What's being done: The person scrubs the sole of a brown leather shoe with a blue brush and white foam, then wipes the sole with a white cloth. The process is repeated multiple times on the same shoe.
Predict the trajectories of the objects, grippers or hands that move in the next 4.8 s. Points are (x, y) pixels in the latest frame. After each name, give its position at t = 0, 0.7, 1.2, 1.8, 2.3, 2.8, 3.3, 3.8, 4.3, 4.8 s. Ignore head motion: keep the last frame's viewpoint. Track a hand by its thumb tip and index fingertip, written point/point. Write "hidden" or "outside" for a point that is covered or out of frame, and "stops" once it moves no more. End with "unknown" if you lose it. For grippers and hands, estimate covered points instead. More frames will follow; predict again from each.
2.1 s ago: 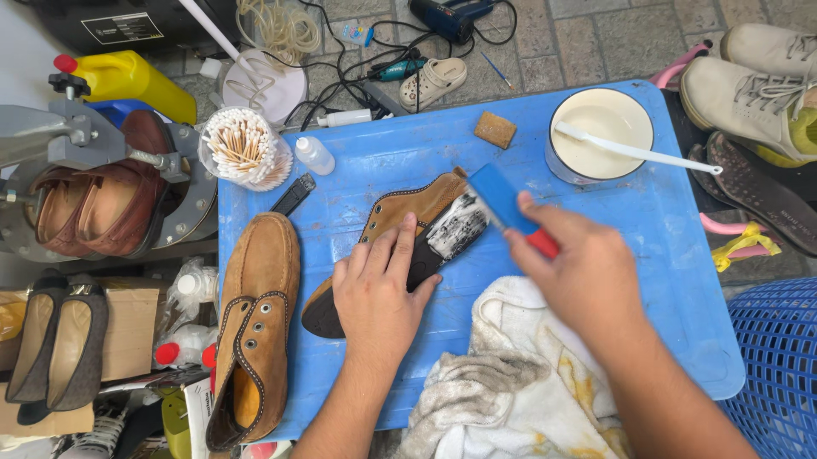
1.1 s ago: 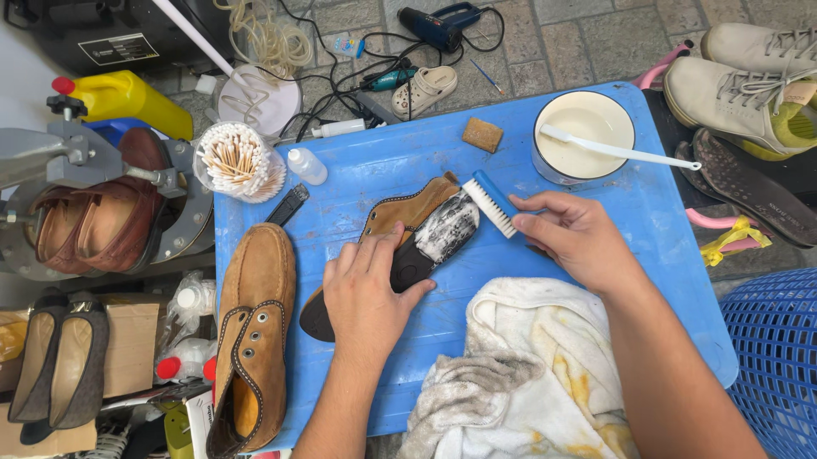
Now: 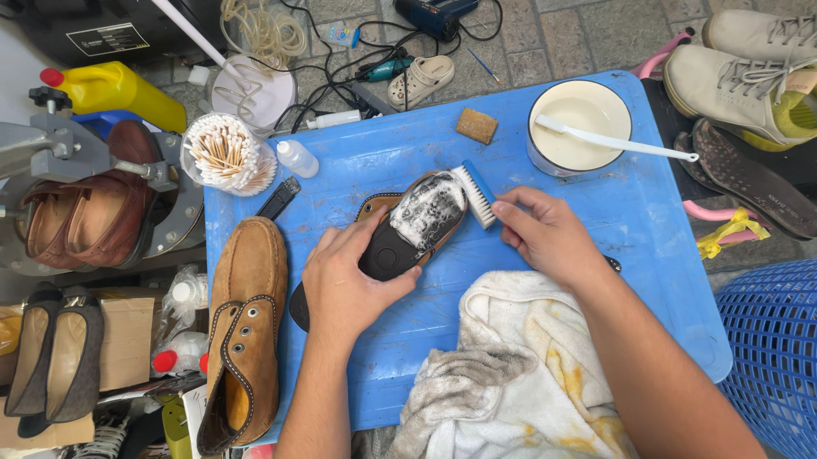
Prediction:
brown leather shoe with black sole: (393, 245) (385, 236) (383, 238) (384, 237) (382, 232) (391, 237) (391, 244) (391, 248) stops
blue brush with red handle: (488, 204) (465, 214) (442, 234) (477, 197) (474, 207) (491, 197) (489, 191) (487, 192) (456, 213) (451, 221)
right hand: (496, 206)/(489, 213) (460, 236)/(471, 196) (446, 261)/(448, 221) (473, 220)/(484, 184) (469, 238)/(477, 202) (484, 218)/(498, 184) (502, 200)/(496, 187) (500, 201)/(498, 194) (457, 242)/(466, 206) (452, 251)/(460, 218)

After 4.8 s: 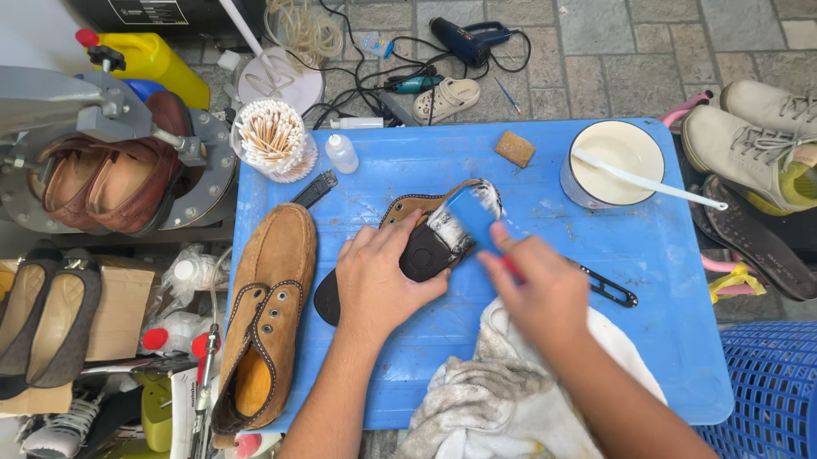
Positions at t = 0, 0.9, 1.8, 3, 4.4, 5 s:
blue brush with red handle: (486, 229) (468, 251) (456, 245) (496, 232) (473, 230) (517, 210)
right hand: (482, 259)/(496, 228) (473, 284)/(480, 253) (459, 282)/(468, 250) (502, 264)/(509, 228) (479, 261)/(484, 232) (516, 232)/(526, 210)

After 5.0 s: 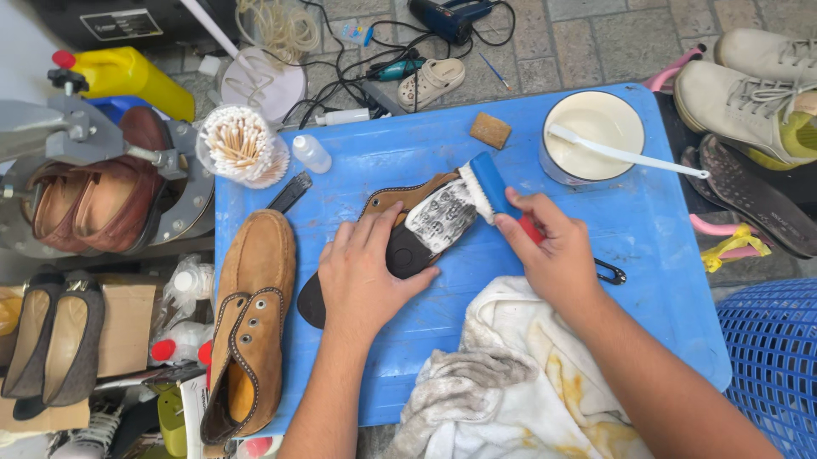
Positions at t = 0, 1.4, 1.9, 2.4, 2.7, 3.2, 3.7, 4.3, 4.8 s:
blue brush with red handle: (500, 199) (499, 198) (496, 199) (479, 223) (444, 231) (478, 208) (461, 226) (479, 213) (465, 243)
right hand: (500, 222)/(509, 198) (514, 210)/(504, 201) (509, 215)/(502, 202) (479, 252)/(491, 221) (461, 268)/(458, 232) (481, 237)/(488, 206) (465, 255)/(471, 222) (480, 239)/(488, 217) (474, 272)/(474, 244)

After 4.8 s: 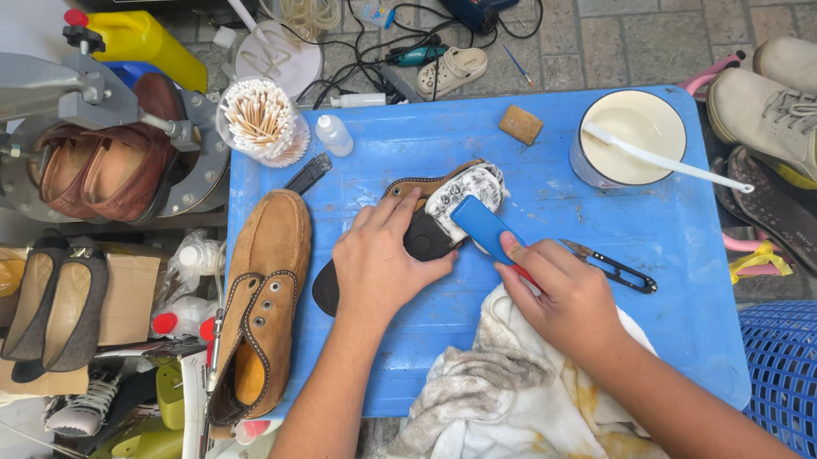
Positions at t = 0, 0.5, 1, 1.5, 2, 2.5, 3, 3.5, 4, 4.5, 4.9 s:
brown leather shoe with black sole: (419, 231) (420, 231) (423, 233) (425, 234) (427, 235) (423, 236) (415, 239) (403, 243) (412, 241) stops
blue brush with red handle: (493, 238) (490, 238) (508, 227) (548, 219) (579, 217) (596, 224) stops
stained white cloth: (523, 382) (523, 382) (523, 382) (523, 382) (523, 382) (550, 392) (535, 348) (528, 346) (529, 350) (533, 356) (533, 348)
left hand: (452, 259)/(417, 191) (452, 257)/(419, 196) (456, 260)/(422, 198) (459, 260)/(423, 199) (460, 263)/(417, 188) (458, 271)/(416, 192) (455, 278)/(417, 208) (438, 261)/(421, 212) (441, 266)/(428, 216) (456, 270)/(428, 211) (459, 271)/(422, 207)
right hand: (499, 269)/(502, 240) (495, 274)/(496, 241) (511, 260)/(516, 224) (541, 249)/(562, 214) (566, 281)/(587, 236) (553, 351)/(547, 331) (522, 170)/(544, 167) (435, 255)/(431, 198) (439, 252)/(431, 233) (454, 256)/(450, 244) (465, 229)/(475, 207)

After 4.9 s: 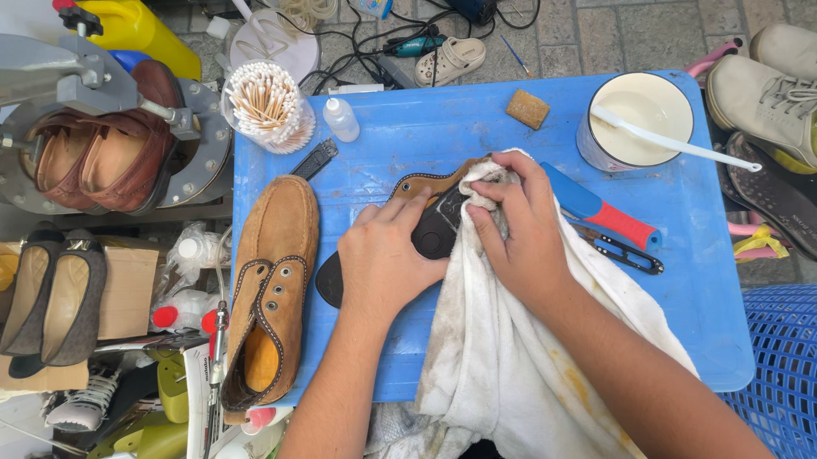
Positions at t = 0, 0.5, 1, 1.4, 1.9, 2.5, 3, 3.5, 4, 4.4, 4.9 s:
brown leather shoe with black sole: (421, 227) (419, 222) (420, 224) (423, 225) (424, 226) (426, 218) (425, 219) (430, 240) (418, 257) (412, 249) (418, 246)
stained white cloth: (536, 329) (533, 333) (535, 333) (533, 343) (537, 342) (536, 346) (539, 347) (550, 341) (540, 356) (539, 360) (538, 366)
left hand: (463, 253)/(427, 189) (454, 247)/(428, 185) (447, 263)/(428, 188) (447, 263)/(430, 187) (449, 262)/(433, 188) (445, 254)/(429, 171) (445, 251)/(430, 173) (442, 278)/(437, 192) (445, 293)/(442, 231) (448, 289)/(428, 242) (450, 287)/(428, 246)
right hand: (471, 210)/(481, 188) (466, 243)/(470, 228) (444, 250)/(441, 224) (452, 247)/(446, 220) (449, 233)/(455, 206) (495, 209)/(509, 195) (476, 224)/(489, 211) (525, 192)/(539, 183) (509, 216)/(514, 196) (475, 259)/(458, 227) (451, 287)/(442, 249)

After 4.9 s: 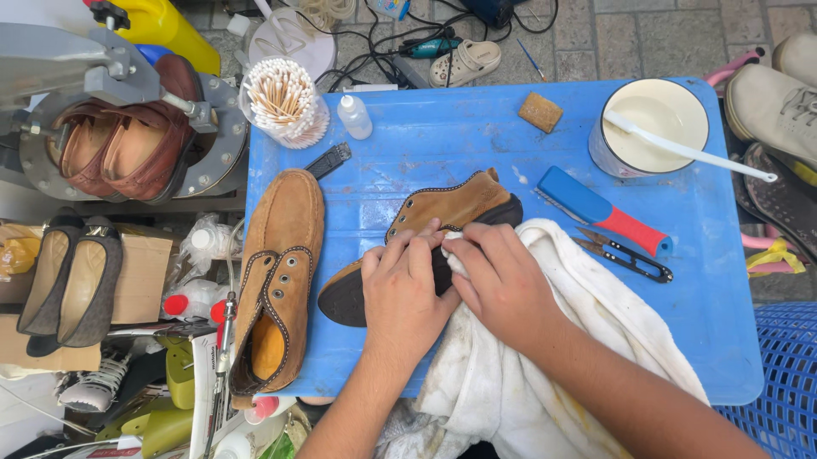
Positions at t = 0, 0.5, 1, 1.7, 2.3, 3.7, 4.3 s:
brown leather shoe with black sole: (426, 240) (426, 239) (427, 239) (426, 244) (469, 221) (414, 252) (438, 233)
stained white cloth: (543, 360) (537, 364) (536, 366) (540, 367) (535, 387) stops
left hand: (457, 282)/(437, 240) (455, 273)/(436, 241) (448, 286)/(440, 235) (445, 278)/(424, 213) (476, 251)/(381, 136) (375, 323)/(344, 294) (447, 249)/(422, 237)
right hand: (457, 280)/(450, 242) (454, 268)/(463, 256) (455, 257)/(475, 262) (477, 283)/(505, 268) (507, 253)/(485, 157) (467, 238)/(480, 171) (493, 232)/(505, 202)

